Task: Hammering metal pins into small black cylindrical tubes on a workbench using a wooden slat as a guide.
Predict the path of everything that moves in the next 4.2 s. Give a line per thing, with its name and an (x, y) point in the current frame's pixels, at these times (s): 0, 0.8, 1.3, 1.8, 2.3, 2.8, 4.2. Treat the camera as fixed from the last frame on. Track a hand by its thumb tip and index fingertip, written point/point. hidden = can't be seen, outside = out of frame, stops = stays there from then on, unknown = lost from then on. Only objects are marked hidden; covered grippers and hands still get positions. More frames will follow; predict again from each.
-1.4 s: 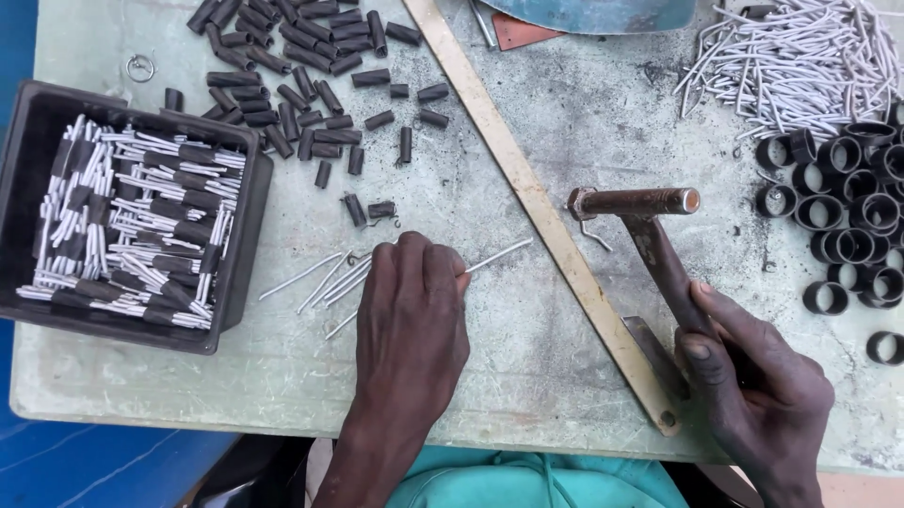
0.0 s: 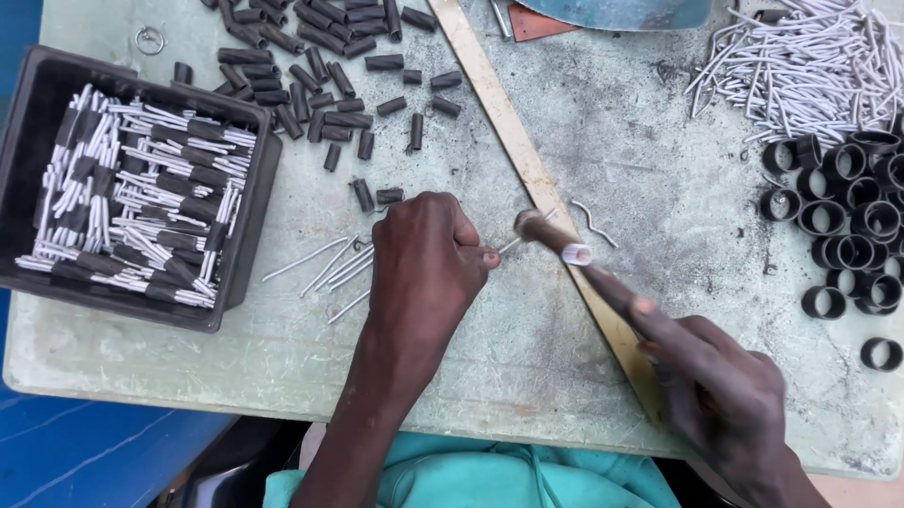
metal hammer with tubular head: (602, 282) (650, 250) (627, 254) (637, 238) (613, 246) (629, 251) (607, 254)
thin white metal pin: (510, 246) (521, 225) (515, 225) (522, 222) (518, 227) (521, 226) (516, 232)
right hand: (661, 343)/(646, 309) (690, 331)/(703, 286) (675, 328)/(677, 285) (675, 313)/(684, 267) (657, 341)/(661, 274) (675, 319)/(671, 274) (649, 330)/(650, 280)

